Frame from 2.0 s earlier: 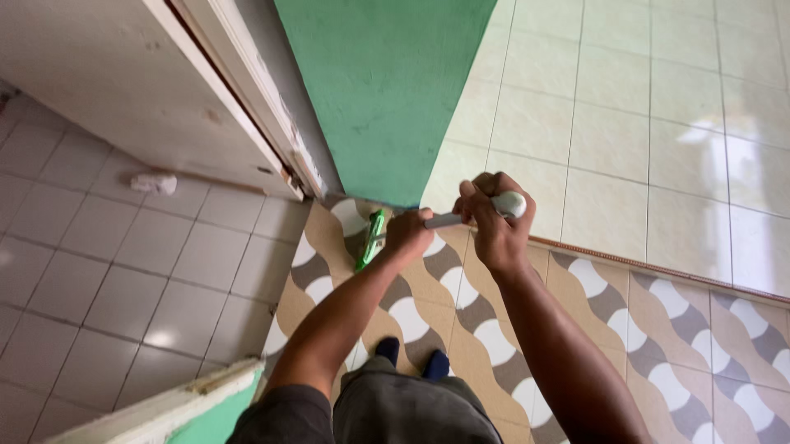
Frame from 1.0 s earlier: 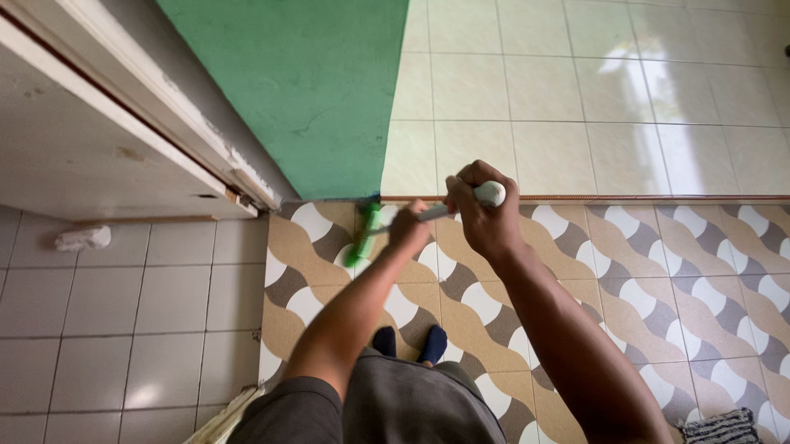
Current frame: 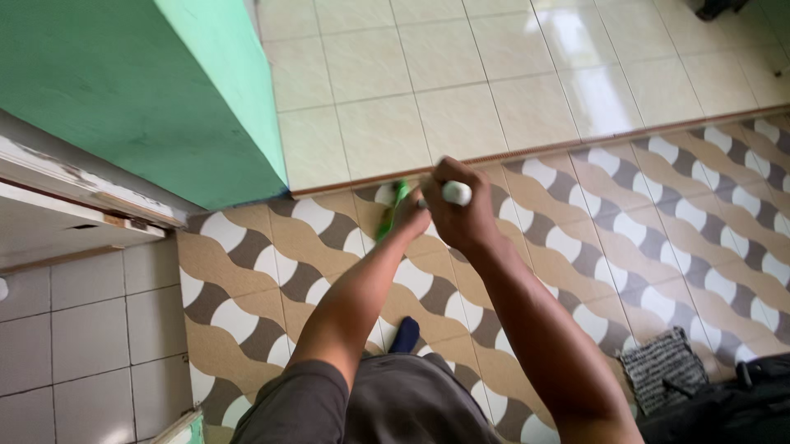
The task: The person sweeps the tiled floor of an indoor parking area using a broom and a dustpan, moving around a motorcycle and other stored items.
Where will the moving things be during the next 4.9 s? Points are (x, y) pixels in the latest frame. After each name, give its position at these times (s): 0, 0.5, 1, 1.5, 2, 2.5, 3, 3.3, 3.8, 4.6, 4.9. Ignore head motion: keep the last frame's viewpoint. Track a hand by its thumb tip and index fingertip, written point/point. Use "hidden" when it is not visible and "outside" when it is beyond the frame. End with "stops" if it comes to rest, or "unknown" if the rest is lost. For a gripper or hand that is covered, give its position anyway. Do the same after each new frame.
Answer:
broom with green head and white handle: (413, 207) (374, 232) (445, 254) (402, 321) (585, 309) (556, 295) (646, 274) (559, 261) (543, 187) (617, 157) (726, 120)
left hand: (438, 198)/(432, 191) (387, 212)/(384, 212) (456, 237)/(449, 229) (409, 285)/(409, 287) (587, 276)/(584, 272) (531, 267)/(531, 266) (623, 243)/(605, 252) (532, 238)/(533, 242) (527, 182)/(524, 185) (593, 166)/(590, 171) (697, 131)/(680, 138)
right hand: (429, 181)/(440, 192) (464, 185)/(476, 198) (465, 219)/(487, 236) (494, 294)/(505, 311) (603, 305)/(620, 317) (723, 275)/(724, 288) (739, 280)/(756, 292) (720, 250)/(715, 259) (635, 147)/(639, 160) (737, 108)/(745, 123) outside

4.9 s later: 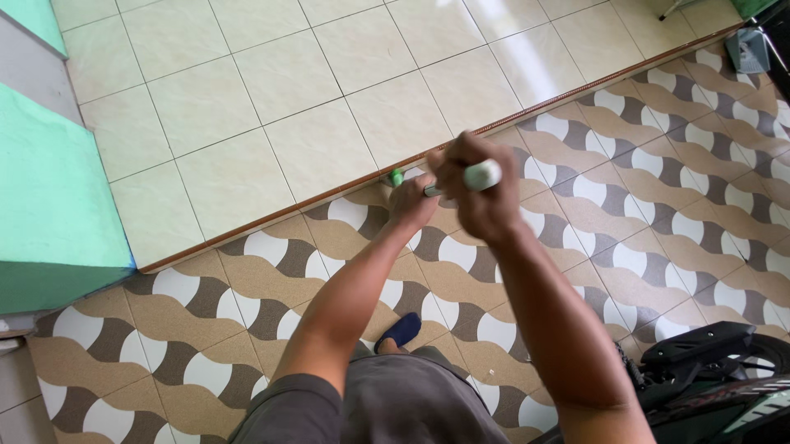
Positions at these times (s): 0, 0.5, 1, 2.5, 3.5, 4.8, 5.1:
broom with green head and white handle: (420, 192) (416, 211) (470, 180) (492, 202) (326, 304) (464, 405) (496, 397)
left hand: (441, 184)/(434, 190) (422, 210)/(421, 214) (478, 183)/(471, 192) (476, 243)/(481, 241) (322, 331)/(328, 333) (445, 418)/(453, 415) (481, 399)/(487, 405)
right hand: (444, 161)/(453, 175) (486, 167)/(491, 175) (575, 100)/(583, 123) (539, 202)/(523, 211) (278, 334)/(263, 334) outside outside

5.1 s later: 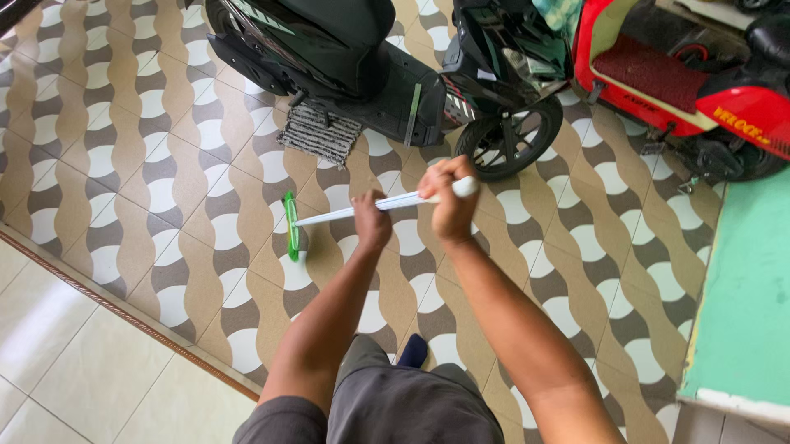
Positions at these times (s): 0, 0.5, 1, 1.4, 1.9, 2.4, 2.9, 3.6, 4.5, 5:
broom with green head and white handle: (368, 207) (427, 152) (293, 108) (260, 85) (249, 111) (121, 111) (136, 116) (144, 52) (55, 27) (58, 198)
left hand: (383, 206)/(384, 200) (446, 171)/(443, 169) (322, 122)/(320, 121) (306, 103)/(303, 94) (293, 126)/(292, 126) (181, 118)/(169, 121) (163, 130)/(157, 129) (173, 76)/(157, 79) (106, 42)/(103, 51) (100, 214)/(104, 215)
right hand: (435, 169)/(440, 179) (393, 142)/(402, 147) (292, 30)/(302, 41) outside (195, 36)/(215, 54) outside (45, 41)/(77, 47) outside outside outside

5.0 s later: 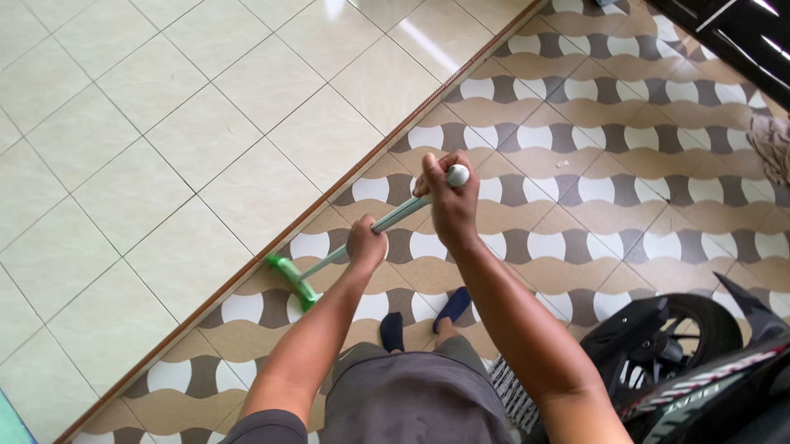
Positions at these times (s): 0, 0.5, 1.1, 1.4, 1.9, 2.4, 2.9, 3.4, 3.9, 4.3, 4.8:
broom with green head and white handle: (364, 234) (450, 141) (401, 129) (457, 75) (469, 79) outside (574, 25) (710, 12) (597, 165) (560, 132) (454, 210)
left hand: (381, 226)/(379, 229) (464, 134)/(456, 143) (406, 135)/(406, 140) (466, 82)/(457, 87) (466, 94)/(465, 96) (560, 24)/(549, 30) (554, 44)/(547, 51) (694, 63)/(701, 49) (581, 218)/(584, 224) (540, 179)/(544, 180) (452, 268)/(466, 281)
right hand: (428, 157)/(436, 172) (491, 41)/(501, 57) (432, 53)/(447, 40) outside outside outside outside outside (712, 55)/(698, 83) (626, 144)/(608, 154) (548, 107)/(529, 123)

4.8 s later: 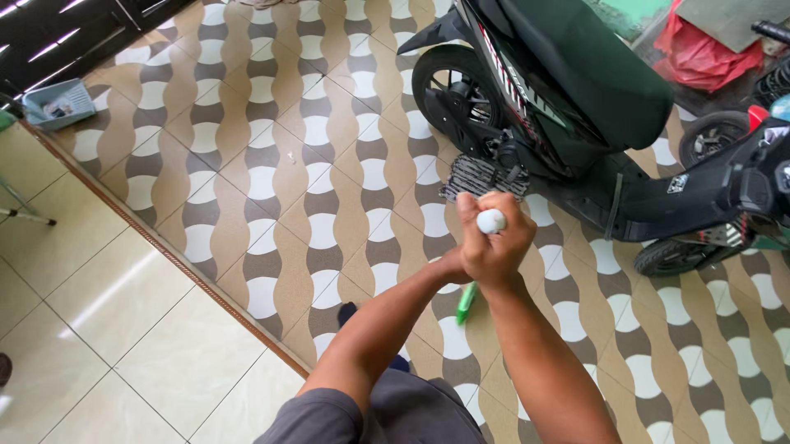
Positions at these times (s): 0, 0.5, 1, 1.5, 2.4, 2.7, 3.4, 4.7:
broom with green head and white handle: (475, 269) (341, 195) (407, 150) (354, 64) outside outside outside outside
left hand: (487, 265)/(494, 252) (364, 202)/(365, 198) (439, 177)/(441, 165) (375, 89)/(375, 87) outside outside outside outside
right hand: (466, 192)/(480, 209) (397, 155)/(402, 171) (398, 44)/(407, 69) outside/(394, 4) outside outside outside outside

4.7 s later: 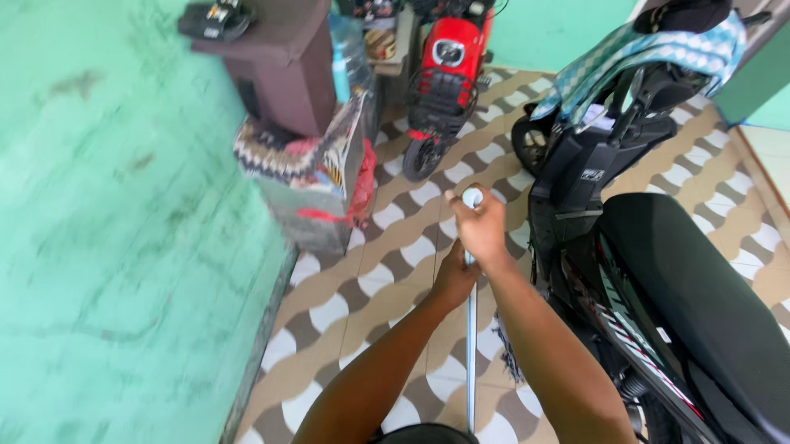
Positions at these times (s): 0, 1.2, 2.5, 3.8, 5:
broom with green head and white handle: (470, 296) (425, 108) (505, 145) (532, 144) (462, 195)
left hand: (488, 257)/(480, 230) (437, 141)/(438, 137) (513, 189)/(515, 186) (525, 189)/(530, 189) (470, 231)/(469, 232)
right hand: (451, 193)/(462, 204) (449, 52)/(446, 65) (554, 79)/(544, 90) (567, 112)/(551, 118) (488, 185)/(474, 196)

